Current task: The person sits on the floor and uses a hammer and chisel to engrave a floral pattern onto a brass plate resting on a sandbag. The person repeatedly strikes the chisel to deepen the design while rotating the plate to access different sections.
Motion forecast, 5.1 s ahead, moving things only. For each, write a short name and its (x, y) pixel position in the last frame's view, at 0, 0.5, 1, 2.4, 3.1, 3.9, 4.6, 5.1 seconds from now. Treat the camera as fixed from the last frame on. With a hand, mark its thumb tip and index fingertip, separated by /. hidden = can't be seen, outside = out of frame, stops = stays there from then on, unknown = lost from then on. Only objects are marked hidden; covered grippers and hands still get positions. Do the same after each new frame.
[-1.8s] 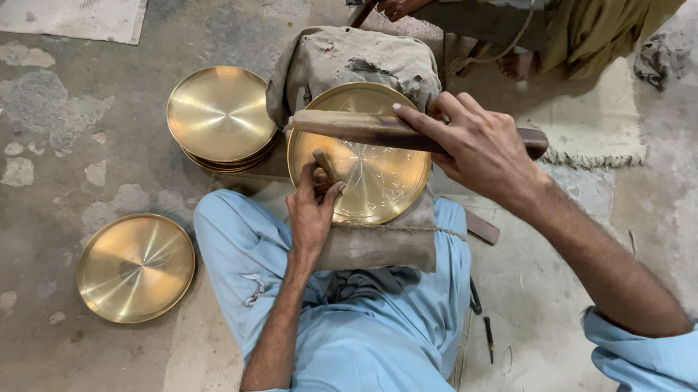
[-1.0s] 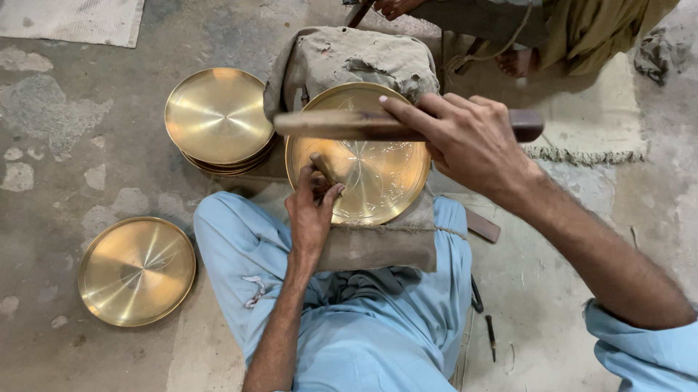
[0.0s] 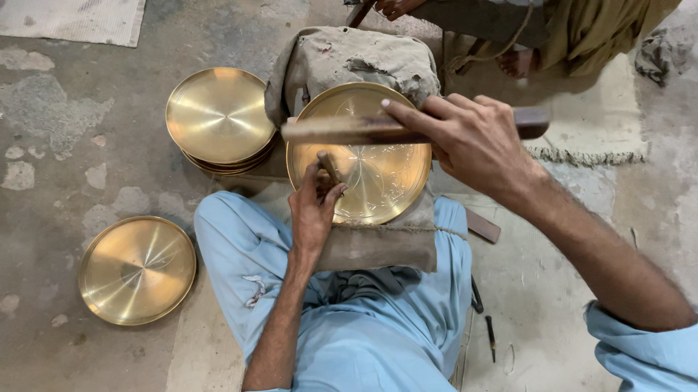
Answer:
wooden mallet stick: (414, 127) (416, 129) (422, 133) (417, 133) (421, 126) (462, 168) (449, 194) (467, 190)
small engraving chisel: (330, 171) (337, 170) (339, 171) (346, 174) (350, 176) (366, 171) (383, 181) (383, 186)
left hand: (343, 182)/(328, 156) (347, 178)/(336, 150) (347, 184)/(337, 154) (349, 194)/(342, 161) (350, 196)/(347, 163) (362, 192)/(371, 155) (367, 197)/(385, 170) (365, 199)/(387, 174)
right hand: (424, 129)/(388, 103) (432, 137)/(405, 105) (436, 143)/(410, 109) (458, 161)/(424, 120) (452, 161)/(434, 121) (452, 214)/(470, 179) (445, 233)/(464, 198) (458, 225)/(471, 200)

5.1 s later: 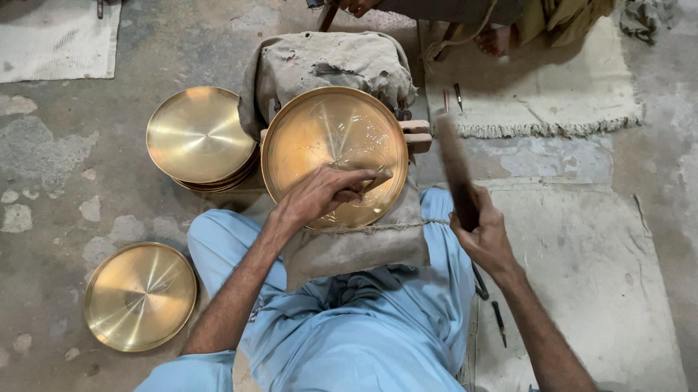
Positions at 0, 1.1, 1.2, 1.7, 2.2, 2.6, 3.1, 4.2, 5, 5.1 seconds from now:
wooden mallet stick: (458, 177) (444, 194) (461, 178) (450, 175) (441, 180) (446, 171) (461, 159) (438, 185) (443, 190) (472, 177)
small engraving chisel: (373, 184) (374, 184) (371, 184) (367, 181) (364, 182) (361, 182) (358, 182) (368, 177) (373, 183) (373, 183)
left hand: (356, 199)/(374, 172) (350, 200)/(371, 171) (348, 202)/(368, 170) (351, 204)/(367, 167) (351, 205)/(363, 169) (350, 205)/(360, 169) (348, 205)/(356, 170) (354, 196)/(367, 165) (352, 198)/(374, 171) (350, 199)/(372, 170)
right hand: (453, 214)/(463, 187) (468, 218)/(462, 189) (460, 211)/(466, 188) (462, 208)/(465, 188) (465, 210)/(461, 179) (450, 209)/(448, 186) (448, 204)/(454, 172) (448, 221)/(455, 180) (464, 218)/(464, 176) (459, 211)/(481, 171)

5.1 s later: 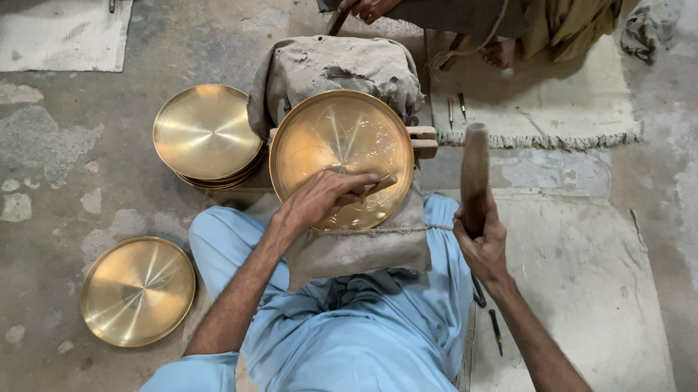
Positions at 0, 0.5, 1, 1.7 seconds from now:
wooden mallet stick: (474, 185) (475, 182) (470, 183) (442, 190)
right hand: (460, 219)/(483, 179) (462, 217)/(486, 175) (459, 217)/(480, 176) (464, 221)/(461, 177)

